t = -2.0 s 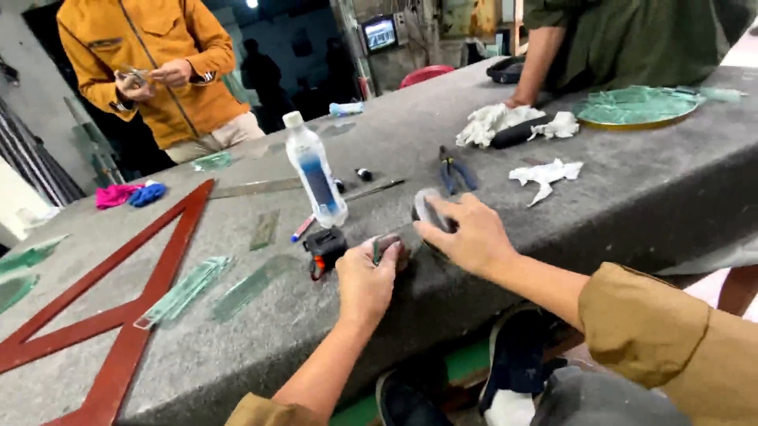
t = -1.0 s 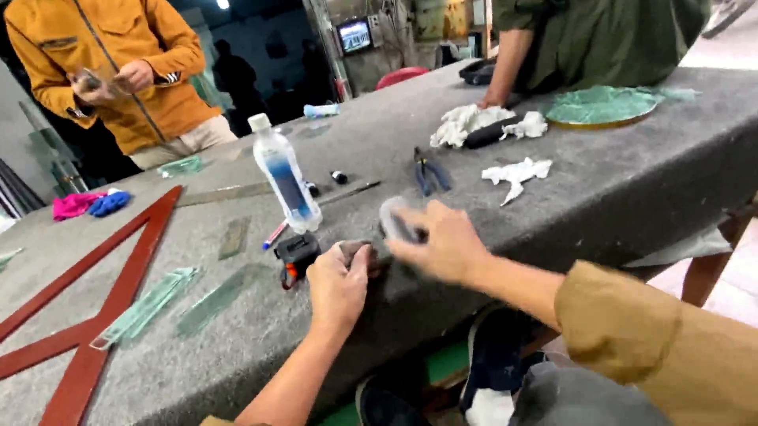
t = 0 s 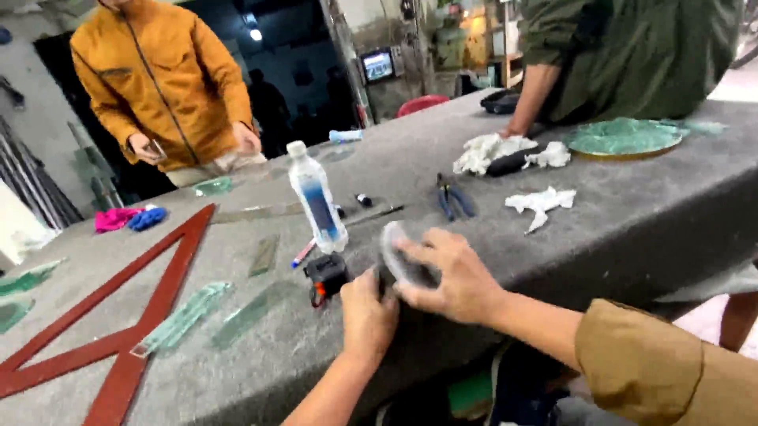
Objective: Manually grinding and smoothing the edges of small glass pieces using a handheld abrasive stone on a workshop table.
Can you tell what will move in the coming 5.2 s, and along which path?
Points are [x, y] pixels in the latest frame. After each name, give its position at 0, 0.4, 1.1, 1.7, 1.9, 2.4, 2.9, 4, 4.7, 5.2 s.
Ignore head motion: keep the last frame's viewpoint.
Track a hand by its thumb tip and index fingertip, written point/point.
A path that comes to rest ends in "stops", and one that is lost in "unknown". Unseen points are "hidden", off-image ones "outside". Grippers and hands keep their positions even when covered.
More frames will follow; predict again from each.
gray abrasive stone: [405, 259] [416, 271] [429, 268] [427, 273] [429, 287] [461, 267] [425, 279] [491, 245] [485, 253] [426, 241]
small clear glass piece: [381, 279] [388, 285] [395, 281] [393, 284] [396, 292] [397, 288] [392, 286] [381, 250] [397, 229] [403, 256]
left hand: [397, 285]/[399, 289] [397, 287]/[408, 284] [400, 287]/[406, 275] [397, 294]/[405, 287] [399, 298]/[406, 291] [400, 287]/[407, 277] [398, 298]/[403, 291] [391, 245]/[391, 252] [402, 234]/[408, 240] [421, 247]/[420, 250]
right hand: [407, 285]/[400, 241] [415, 291]/[405, 251] [433, 289]/[418, 254] [429, 295]/[415, 259] [429, 308]/[414, 269] [447, 276]/[444, 251] [428, 304]/[413, 262] [476, 242]/[481, 224] [467, 261]/[472, 232] [420, 277]/[424, 216]

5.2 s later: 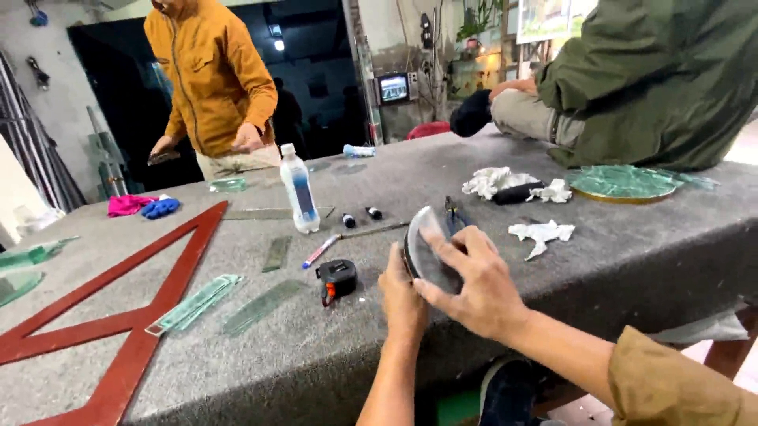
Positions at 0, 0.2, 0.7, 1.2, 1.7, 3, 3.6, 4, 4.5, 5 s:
gray abrasive stone: [429, 251] [459, 209] [461, 205] [456, 197] [461, 201] [443, 247] [489, 249] [481, 253] [485, 235] [497, 223]
small clear glass piece: [405, 263] [424, 267] [420, 268] [418, 259] [425, 261] [421, 266] [394, 257] [416, 259] [438, 265] [448, 267]
left hand: [423, 256]/[421, 259] [432, 262]/[427, 272] [427, 263]/[423, 274] [422, 255]/[424, 270] [431, 257]/[429, 269] [432, 272]/[423, 272] [401, 256]/[397, 245] [435, 257]/[422, 260] [451, 263]/[438, 273] [457, 264]/[452, 272]
right hand: [420, 282]/[429, 228] [447, 228]/[463, 189] [443, 221]/[461, 182] [439, 220]/[457, 183] [442, 222]/[460, 178] [431, 267]/[442, 217] [479, 260]/[490, 222] [471, 276]/[482, 228] [472, 252]/[489, 215] [478, 233]/[498, 201]

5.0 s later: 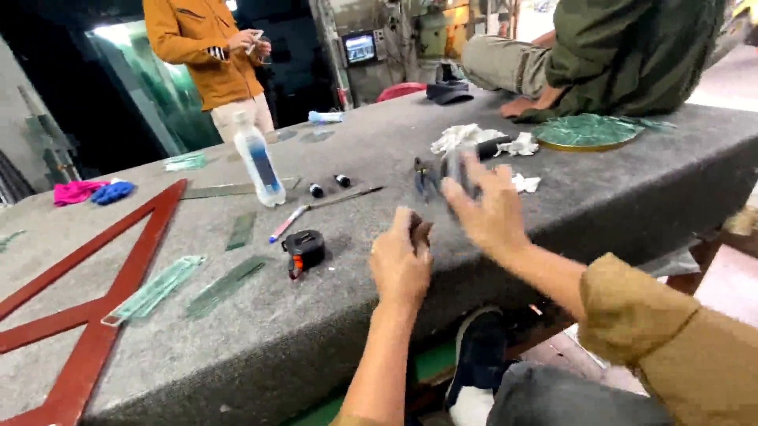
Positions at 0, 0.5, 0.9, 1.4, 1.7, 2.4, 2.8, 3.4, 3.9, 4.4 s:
gray abrasive stone: [459, 178] [467, 181] [480, 202] [384, 224] [392, 215] [418, 217] [388, 230] [404, 221] [421, 220] [435, 226]
small clear glass piece: [415, 225] [416, 224] [349, 231] [359, 243] [369, 243] [374, 252] [363, 251] [377, 247] [379, 245] [385, 246]
left hand: [423, 221]/[419, 230] [425, 218]/[426, 226] [360, 217]/[364, 220] [377, 243]/[384, 243] [383, 242]/[390, 247] [383, 244]/[387, 246] [375, 252]/[375, 257] [385, 248]/[386, 252] [383, 244]/[388, 246] [390, 243]/[393, 241]
right hand: [441, 189]/[461, 155] [457, 184]/[474, 156] [469, 199]/[486, 173] [376, 248]/[381, 197] [383, 237]/[387, 198] [403, 225]/[413, 194] [378, 245]/[382, 208] [392, 234]/[397, 208] [401, 234]/[408, 208] [415, 223]/[425, 204]

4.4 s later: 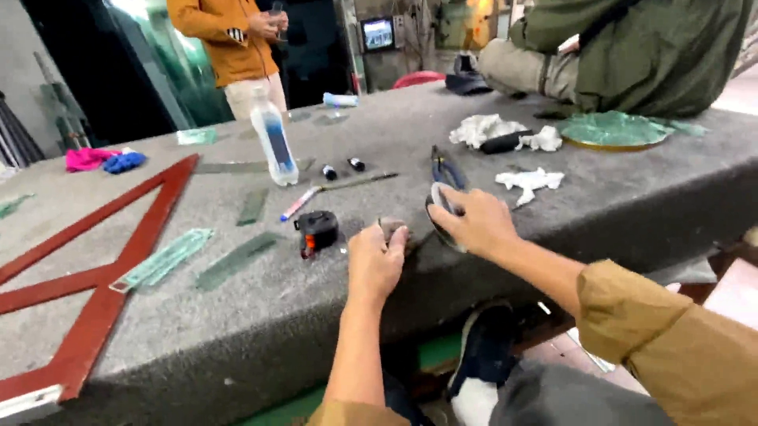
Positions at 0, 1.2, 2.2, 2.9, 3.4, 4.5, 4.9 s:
gray abrasive stone: [445, 214] [416, 213] [419, 215] [443, 211] [416, 216] [432, 233] [442, 229]
right hand: [425, 209]/[436, 191] [403, 236]/[406, 196] [410, 234]/[417, 196] [432, 212]/[439, 190] [410, 234]/[416, 194] [427, 242]/[418, 208] [440, 241]/[431, 208]

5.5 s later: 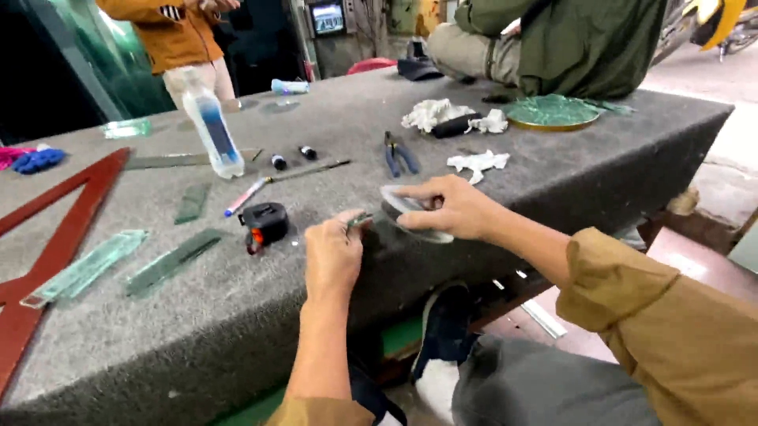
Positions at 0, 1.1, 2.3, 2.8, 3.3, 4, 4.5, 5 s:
gray abrasive stone: [412, 212] [420, 207] [412, 188] [391, 178] [416, 193] [400, 200] [397, 196] [405, 179]
small clear glass piece: [360, 221] [367, 222] [339, 210] [353, 210] [362, 211] [361, 204] [364, 203] [371, 205]
left hand: [364, 220]/[367, 219] [364, 223]/[369, 219] [352, 196]/[350, 197] [361, 206]/[361, 214] [374, 202]/[371, 195] [368, 203]/[364, 214] [369, 203]/[370, 214] [373, 206]/[376, 217]
right hand: [403, 225]/[397, 192] [410, 218]/[404, 190] [404, 213]/[410, 169] [382, 214]/[392, 166] [407, 202]/[412, 162] [395, 236]/[396, 176] [393, 226]/[399, 173] [402, 206]/[406, 162]

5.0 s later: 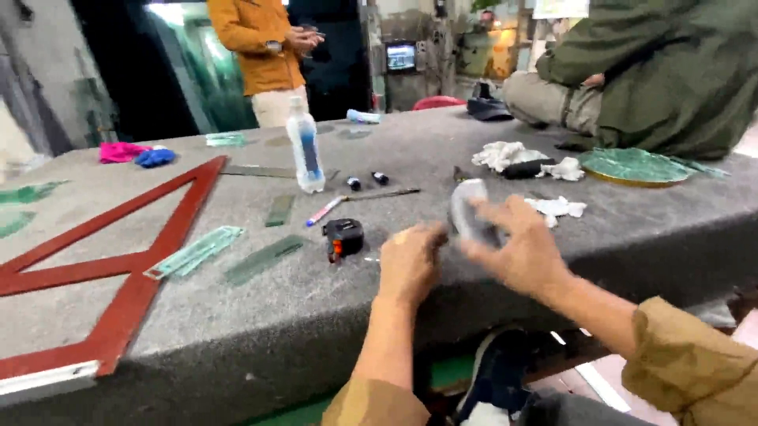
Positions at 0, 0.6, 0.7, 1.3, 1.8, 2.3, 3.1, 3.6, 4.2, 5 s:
gray abrasive stone: [474, 215] [498, 222] [507, 231] [489, 247] [491, 243] [465, 242] [492, 223] [494, 225] [491, 206] [482, 225]
small clear glass piece: [437, 235] [423, 230] [418, 230] [394, 225] [410, 258] [425, 248] [416, 243] [432, 232] [437, 234] [438, 252]
left hand: [439, 237]/[441, 247] [427, 236]/[424, 239] [421, 228]/[420, 233] [413, 221]/[409, 221] [394, 268]/[392, 262] [414, 254]/[409, 251] [418, 241]/[406, 251] [441, 243]/[414, 246] [429, 247]/[420, 257] [414, 264]/[418, 262]
right hand: [468, 240]/[476, 200] [488, 232]/[496, 200] [498, 232]/[504, 200] [478, 268]/[489, 237] [475, 259]/[488, 235] [458, 242]/[457, 219] [485, 226]/[492, 199] [488, 235]/[493, 199] [479, 221]/[490, 193] [480, 235]/[481, 204]

